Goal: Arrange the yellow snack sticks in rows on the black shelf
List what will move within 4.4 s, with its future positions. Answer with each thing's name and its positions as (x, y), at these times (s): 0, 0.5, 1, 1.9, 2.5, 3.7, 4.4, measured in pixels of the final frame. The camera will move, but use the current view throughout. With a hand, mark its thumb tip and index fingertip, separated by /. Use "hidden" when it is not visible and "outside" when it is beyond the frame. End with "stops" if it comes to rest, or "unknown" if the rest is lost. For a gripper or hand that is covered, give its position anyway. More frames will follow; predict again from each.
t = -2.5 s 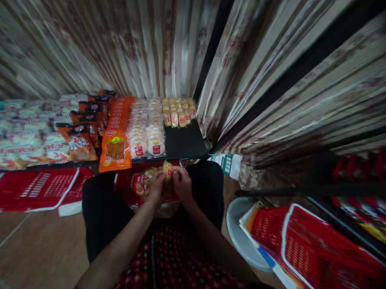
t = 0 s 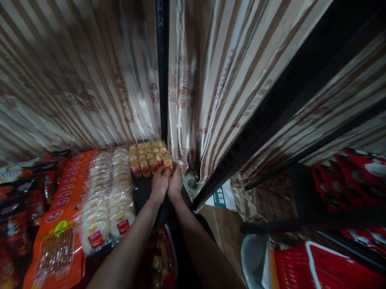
yellow wrapped snack stick: (168, 163) (163, 160) (168, 158) stops
right hand: (170, 171)/(173, 162) (169, 170)/(167, 161) (169, 170)/(171, 160) (168, 170)/(169, 162) (168, 170)/(167, 160) (168, 169)/(166, 158) (167, 171)/(164, 162)

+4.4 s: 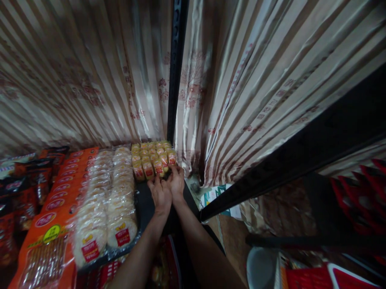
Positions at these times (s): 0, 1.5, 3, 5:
left hand: (161, 181)/(159, 174) (161, 181)/(165, 175) (162, 202)/(169, 195) unknown
right hand: (172, 175)/(169, 165) (166, 178)/(161, 171) (170, 194)/(164, 185) unknown

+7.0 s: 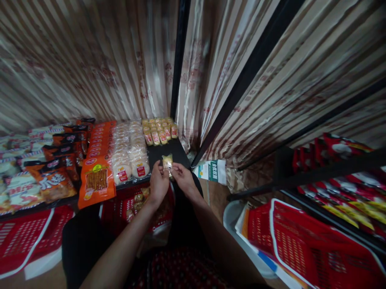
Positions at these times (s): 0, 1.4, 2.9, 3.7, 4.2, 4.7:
yellow wrapped snack stick: (168, 165) (169, 155) (166, 136) (171, 136) stops
left hand: (166, 169)/(161, 161) (167, 165)/(168, 159) (166, 142)/(165, 140) (169, 143)/(173, 141) stops
right hand: (169, 169)/(170, 166) (168, 155)/(168, 152) (170, 137)/(169, 134) (171, 142)/(175, 134) (171, 141)/(175, 133) (172, 146)/(177, 138)

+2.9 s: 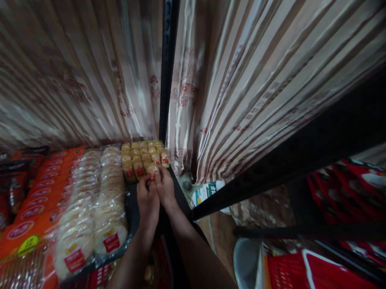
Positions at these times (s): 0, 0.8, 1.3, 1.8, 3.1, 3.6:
yellow wrapped snack stick: (153, 172) (160, 169) stops
left hand: (153, 182)/(152, 177) (158, 181)/(163, 177) (158, 177)/(162, 174) (158, 182)/(163, 177) (162, 179)/(167, 174) (159, 194)/(165, 190)
right hand: (158, 173)/(157, 166) (160, 177)/(165, 164) (160, 175)/(166, 161) (163, 182)/(169, 168) (164, 182)/(167, 170) (163, 191)/(166, 177)

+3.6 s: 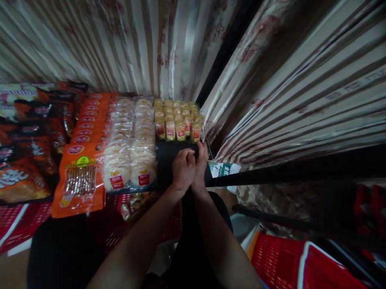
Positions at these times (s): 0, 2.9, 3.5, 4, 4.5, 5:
yellow wrapped snack stick: hidden hidden (136, 217) (145, 215) (147, 216) (160, 213)
left hand: (188, 155)/(194, 153) (138, 212)/(139, 207) (135, 222)/(136, 208) (141, 224)/(140, 213) (145, 218)/(144, 211) (156, 219)/(154, 204)
right hand: (191, 154)/(196, 142) (138, 216)/(133, 213) (137, 230)/(135, 231) (150, 227)/(147, 216) (155, 230)/(151, 210) (164, 220)/(164, 206)

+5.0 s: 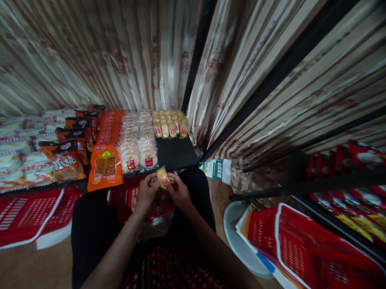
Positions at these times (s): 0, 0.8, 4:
yellow wrapped snack stick: (163, 178) (170, 152) (159, 135)
left hand: (161, 179)/(159, 175) (171, 161)/(174, 159) (176, 164)/(175, 154)
right hand: (167, 182)/(166, 175) (173, 158)/(172, 153) (172, 157)/(166, 153)

